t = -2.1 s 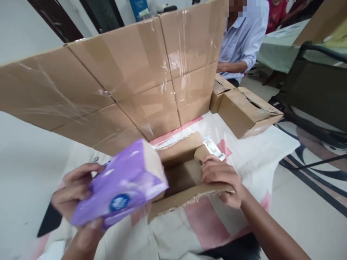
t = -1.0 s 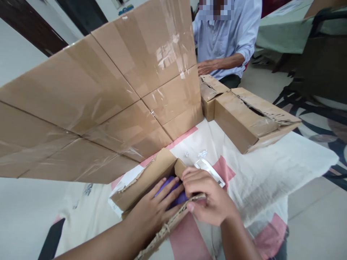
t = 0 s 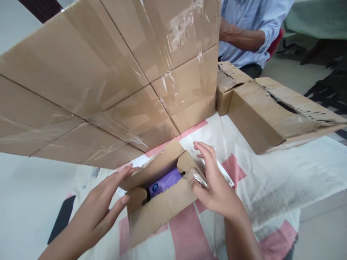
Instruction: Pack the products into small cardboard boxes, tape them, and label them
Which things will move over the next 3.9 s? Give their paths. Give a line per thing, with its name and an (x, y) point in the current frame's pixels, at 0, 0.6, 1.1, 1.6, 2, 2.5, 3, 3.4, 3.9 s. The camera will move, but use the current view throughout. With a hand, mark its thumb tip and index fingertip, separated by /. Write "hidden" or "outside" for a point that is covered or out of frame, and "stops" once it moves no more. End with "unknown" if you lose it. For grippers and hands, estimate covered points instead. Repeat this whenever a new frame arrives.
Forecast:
small cardboard box with torn flaps: (162, 191) (165, 183) (157, 195) stops
left hand: (127, 196)/(130, 169) (155, 224)/(162, 203) (231, 194)/(229, 171) (232, 183)/(208, 159) (230, 182)/(210, 158) (228, 182)/(213, 159) (229, 185)/(211, 158) (231, 186)/(212, 160) (235, 187)/(214, 159)
right hand: (196, 182)/(193, 146) (234, 167)/(226, 155) (226, 162)/(223, 152) (220, 166)/(220, 159) (232, 172)/(234, 173) (232, 185)/(230, 187) (231, 188)/(231, 197) (233, 186)/(234, 199) (236, 188)/(236, 195)

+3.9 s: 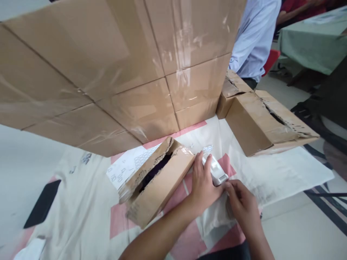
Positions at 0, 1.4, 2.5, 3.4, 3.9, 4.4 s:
small cardboard box with torn flaps: (158, 181) (158, 181) (148, 174) (151, 173) (116, 213) (113, 212)
left hand: (225, 182)/(211, 156) (89, 231)/(72, 234) (145, 170)/(141, 156) (152, 168)/(147, 152) (118, 202)/(119, 190) (109, 181)/(118, 167)
right hand: (226, 182)/(225, 189) (173, 193)/(162, 175) (158, 175)/(153, 166) (163, 177)/(155, 168) (179, 195)/(167, 193) (165, 150)/(170, 140)

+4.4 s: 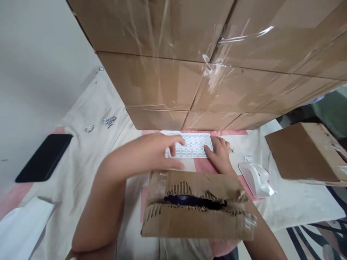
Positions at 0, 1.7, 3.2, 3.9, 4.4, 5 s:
small cardboard box with torn flaps: (196, 205) (206, 202) (209, 206) (193, 205) (197, 202) (205, 206)
strip of clear tape: hidden (199, 190) (199, 204) hidden hidden hidden
left hand: (184, 166)/(183, 151) (187, 202)/(190, 195) (193, 217)/(196, 222) (187, 231)/(192, 219) (188, 227)/(194, 212) (188, 220)/(189, 204)
right hand: (205, 146)/(209, 137) (219, 147)/(221, 138) (228, 215)/(247, 208) unknown

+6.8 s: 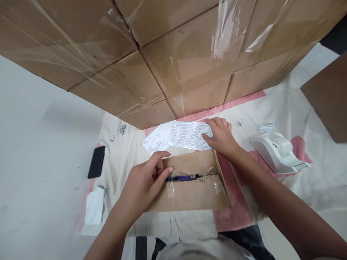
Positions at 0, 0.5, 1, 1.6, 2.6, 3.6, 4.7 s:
sheet of blue-bordered labels: (190, 135) (184, 137) (219, 141) (229, 125) (236, 140) (224, 142) (239, 127)
left hand: (168, 167)/(169, 159) (145, 150)/(142, 145) (182, 120)/(181, 119) (186, 117)/(182, 125) (201, 127)/(202, 110) (195, 130)/(197, 119) (181, 116)/(177, 123)
right hand: (204, 133)/(203, 123) (206, 129)/(206, 128) (204, 128)/(202, 127) (215, 119)/(214, 116) (212, 129)/(206, 114) (211, 133)/(206, 119) (223, 117)/(230, 103)

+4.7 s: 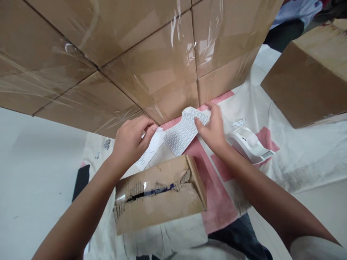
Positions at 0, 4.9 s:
sheet of blue-bordered labels: (185, 131) (83, 141)
left hand: (153, 125)/(152, 131) (94, 133)/(75, 148)
right hand: (196, 119)/(200, 106) (97, 101)/(106, 95)

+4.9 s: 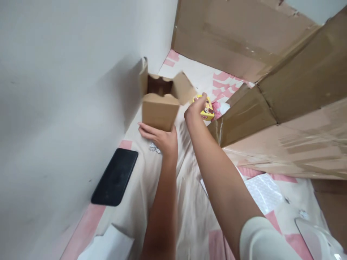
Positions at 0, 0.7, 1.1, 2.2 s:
yellow snack box: (205, 108) (194, 108) (187, 108) outside
left hand: (171, 122)/(140, 123) (171, 124)/(138, 120) (170, 124)/(136, 119) (196, 175)/(149, 139)

